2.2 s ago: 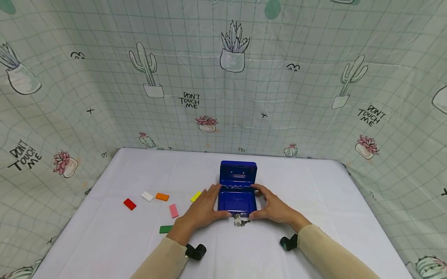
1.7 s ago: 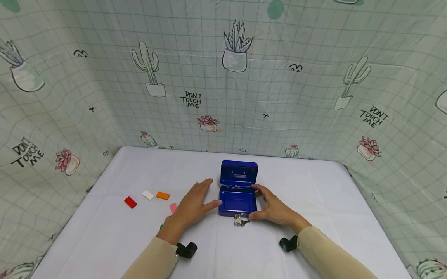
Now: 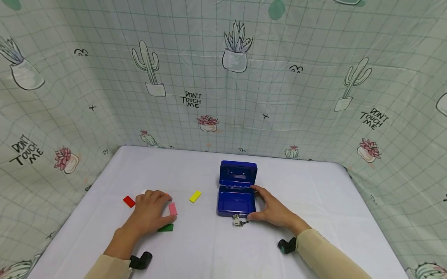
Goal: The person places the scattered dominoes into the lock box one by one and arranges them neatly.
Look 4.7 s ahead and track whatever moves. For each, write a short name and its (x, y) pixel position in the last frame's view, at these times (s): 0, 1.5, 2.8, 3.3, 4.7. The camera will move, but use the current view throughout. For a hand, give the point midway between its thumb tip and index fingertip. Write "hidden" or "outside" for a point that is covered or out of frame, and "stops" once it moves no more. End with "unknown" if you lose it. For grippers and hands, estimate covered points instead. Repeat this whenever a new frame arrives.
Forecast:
pink domino: (172, 209) (180, 198) (226, 193) (240, 196) (248, 200)
left hand: (175, 207) (183, 197) (228, 193) (242, 196) (250, 199)

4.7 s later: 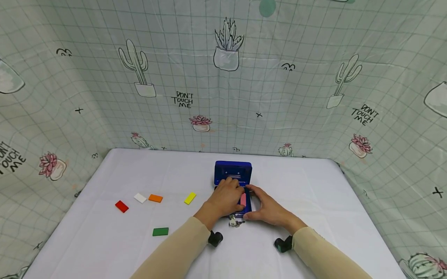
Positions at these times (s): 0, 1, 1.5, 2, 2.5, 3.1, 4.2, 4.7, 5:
left hand: (245, 198) (245, 197) (246, 196) (241, 191) (220, 190) (194, 193) (192, 196) (193, 192) (197, 191)

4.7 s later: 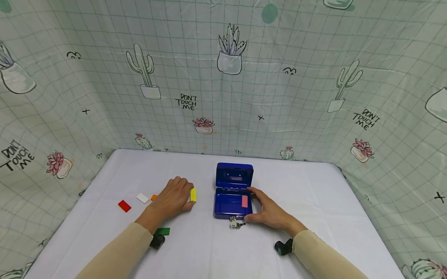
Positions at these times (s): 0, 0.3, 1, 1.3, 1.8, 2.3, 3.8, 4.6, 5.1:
yellow domino: (193, 195) (197, 194) (217, 192) (225, 193) (235, 197) (238, 199) stops
left hand: (195, 194) (199, 192) (217, 190) (225, 193) (236, 197) (239, 199) (241, 200) (242, 198) (229, 194)

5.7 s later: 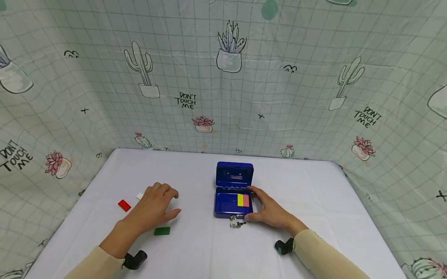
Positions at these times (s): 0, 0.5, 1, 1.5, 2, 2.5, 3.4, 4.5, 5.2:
green domino: (162, 231) (163, 231) (164, 224) (176, 208) (178, 207) (178, 208) (179, 206) (203, 195) (226, 196)
left hand: (181, 204) (167, 230) (165, 224) (177, 209) (180, 205) (181, 205) (180, 205) (206, 194) (227, 195)

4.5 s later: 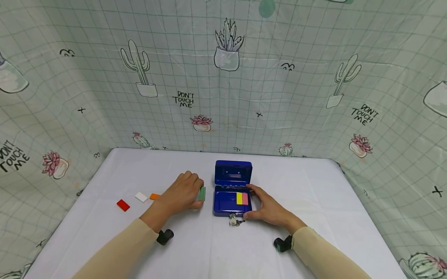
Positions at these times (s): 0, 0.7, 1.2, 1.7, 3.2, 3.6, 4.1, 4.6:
green domino: (202, 194) (224, 195) (232, 196) (233, 197) stops
left hand: (205, 192) (226, 193) (233, 195) (235, 195) (236, 197) (237, 197) (239, 194) (237, 192)

